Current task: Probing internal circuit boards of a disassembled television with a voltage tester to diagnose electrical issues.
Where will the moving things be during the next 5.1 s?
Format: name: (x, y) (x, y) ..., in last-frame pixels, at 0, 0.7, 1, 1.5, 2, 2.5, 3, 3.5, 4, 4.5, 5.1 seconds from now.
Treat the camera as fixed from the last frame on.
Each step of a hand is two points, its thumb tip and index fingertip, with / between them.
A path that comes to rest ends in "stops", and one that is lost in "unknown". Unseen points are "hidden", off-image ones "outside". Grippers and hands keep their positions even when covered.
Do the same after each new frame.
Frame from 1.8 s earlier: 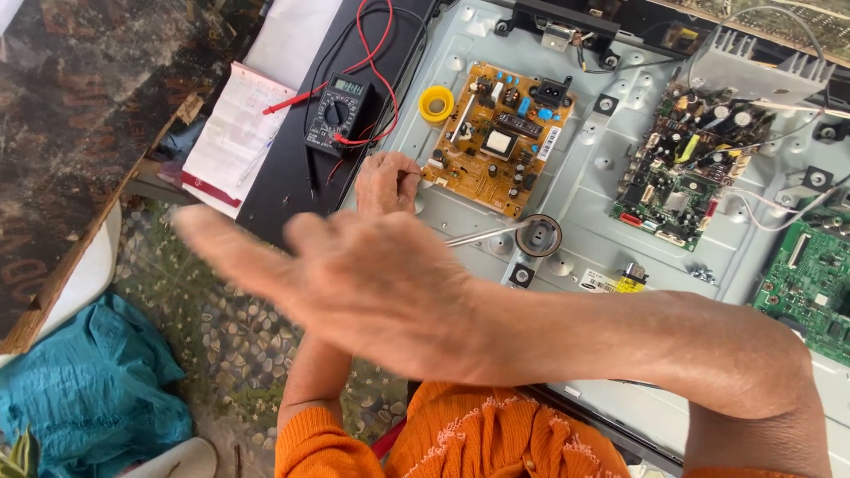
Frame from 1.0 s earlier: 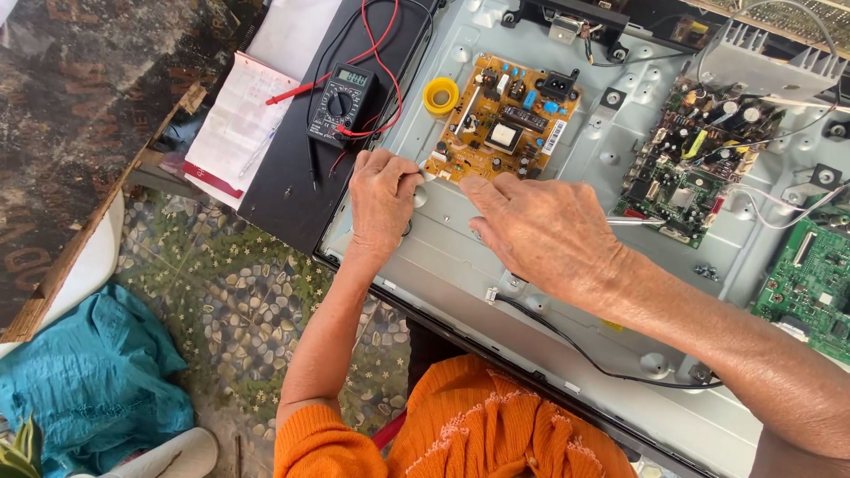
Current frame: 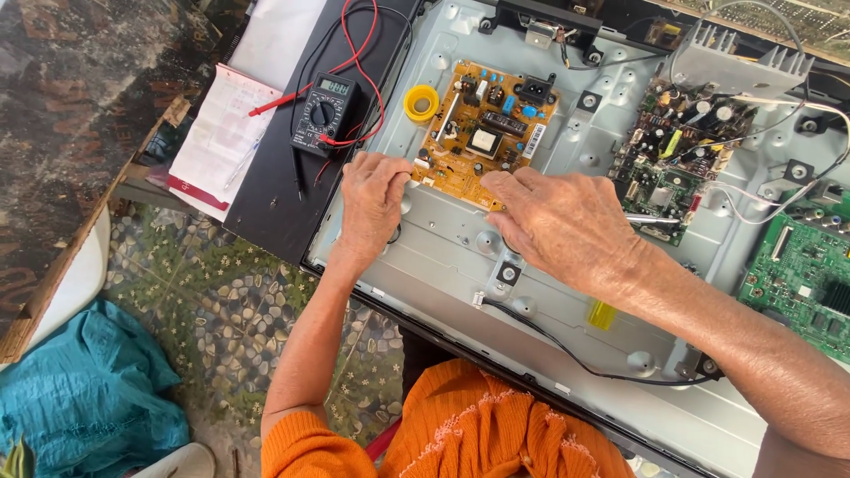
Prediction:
clear-handled voltage tester screwdriver: (645, 219) (633, 218) (629, 220) (628, 221) (454, 198) (447, 188) (454, 169) (453, 161) (458, 150) (449, 148) (441, 154)
right hand: (505, 212)/(500, 180) (494, 213)/(490, 184) (491, 216)/(488, 187) (491, 218)/(483, 188) (458, 211)/(440, 193) (436, 202)/(435, 178) (434, 182)/(438, 162) (437, 176)/(441, 155) (439, 167)/(443, 147) (429, 164)/(431, 147) (421, 164)/(420, 151)

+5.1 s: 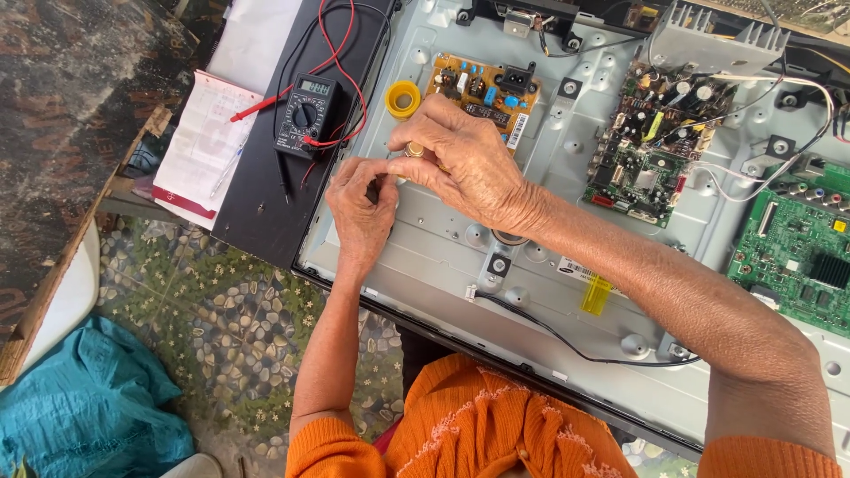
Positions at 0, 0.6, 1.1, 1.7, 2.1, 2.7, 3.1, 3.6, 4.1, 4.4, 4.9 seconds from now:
clear-handled voltage tester screwdriver: (413, 150) hidden hidden (343, 156) (368, 136) (393, 121) (391, 128) hidden hidden hidden hidden
right hand: (394, 161)/(392, 147) (382, 146)/(366, 129) (367, 148)/(360, 137) (342, 156)/(351, 154) (357, 145)/(366, 142) (376, 132)/(388, 127) (388, 136)/(384, 117) (373, 147)/(359, 118) (362, 142)/(361, 122) (383, 166)/(358, 156) (376, 159)/(367, 152)

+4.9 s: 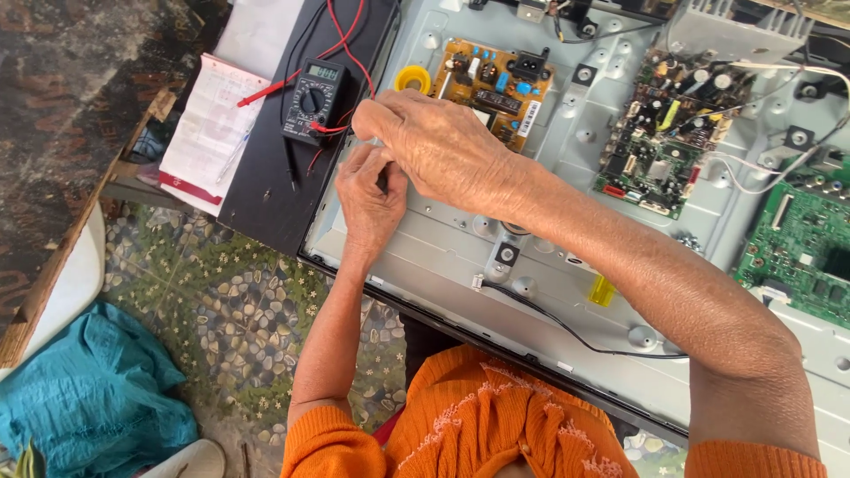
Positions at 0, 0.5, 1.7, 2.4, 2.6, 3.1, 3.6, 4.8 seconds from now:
clear-handled voltage tester screwdriver: hidden hidden (433, 161) (474, 169) (492, 209) (553, 228) (606, 223) (458, 130)
left hand: (396, 161)/(401, 169) (401, 163)/(404, 164) (401, 159)/(403, 161) (397, 163)/(396, 153) stops
right hand: (385, 144)/(376, 136) (394, 129)/(395, 127) (456, 168)/(447, 163) (531, 178)/(520, 170) (559, 232)/(542, 209) (618, 256)/(611, 238) (664, 255)/(671, 230) (466, 129)/(462, 128)

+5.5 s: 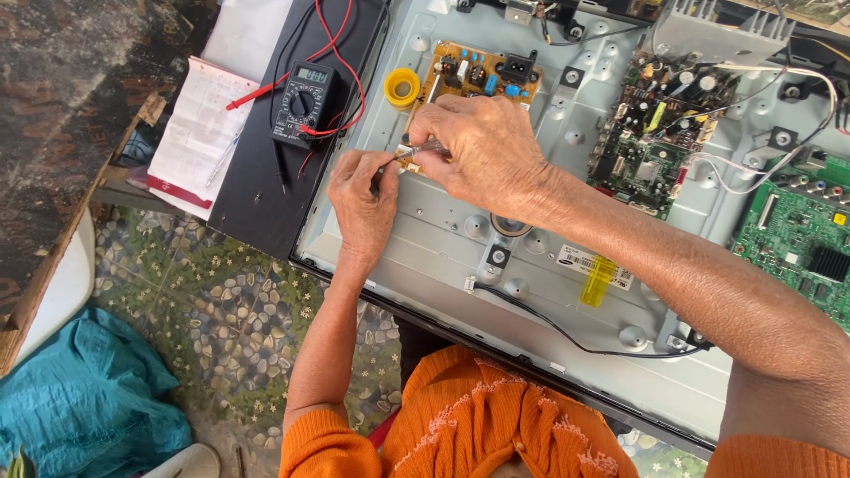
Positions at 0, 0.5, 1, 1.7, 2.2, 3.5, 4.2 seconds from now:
clear-handled voltage tester screwdriver: (425, 149) (406, 152) (421, 145) (419, 152) (393, 136) (376, 122) (366, 144)
right hand: (423, 147)/(429, 151) (413, 151)/(417, 150) (415, 142)/(424, 143) (415, 151)/(422, 152) (386, 144)/(402, 135) (378, 136)/(382, 122) (371, 153)/(361, 132)

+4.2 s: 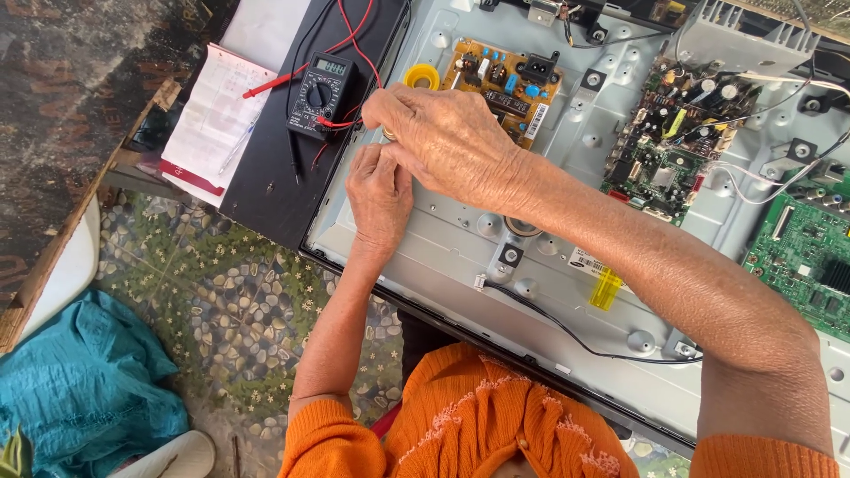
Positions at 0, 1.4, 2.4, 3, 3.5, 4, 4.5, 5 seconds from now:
right hand: (391, 144)/(384, 122) (424, 148)/(407, 136) (421, 147)/(423, 151) (419, 151)/(422, 152) (426, 152)/(428, 158) (421, 149)/(432, 157) (419, 148)/(430, 155) (417, 145)/(425, 152)

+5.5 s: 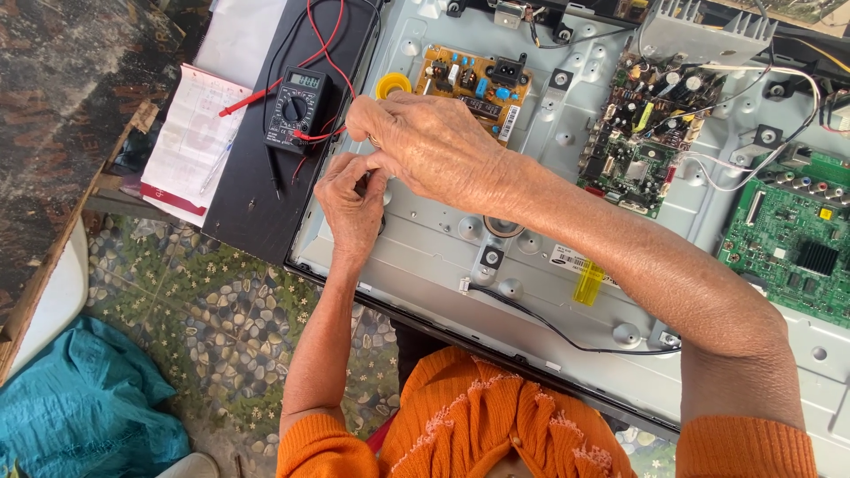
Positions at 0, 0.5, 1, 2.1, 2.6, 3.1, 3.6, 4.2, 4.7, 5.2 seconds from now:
left hand: (385, 164)/(391, 166) (378, 159)/(385, 168) (380, 174)/(382, 162) (381, 169)/(384, 151) (386, 163)/(385, 142) (375, 177)/(377, 152) (378, 175)/(378, 164) (377, 174)/(379, 163) (380, 175)/(380, 166) (380, 165)/(380, 188)
right hand: (372, 154)/(375, 138) (364, 154)/(366, 145) (346, 134)/(354, 124) (363, 117)/(351, 111) (351, 136)/(337, 118) (361, 155)/(326, 136) (355, 127)/(339, 118) (376, 141)/(374, 120) (373, 133)/(380, 120) (353, 162)/(350, 150)

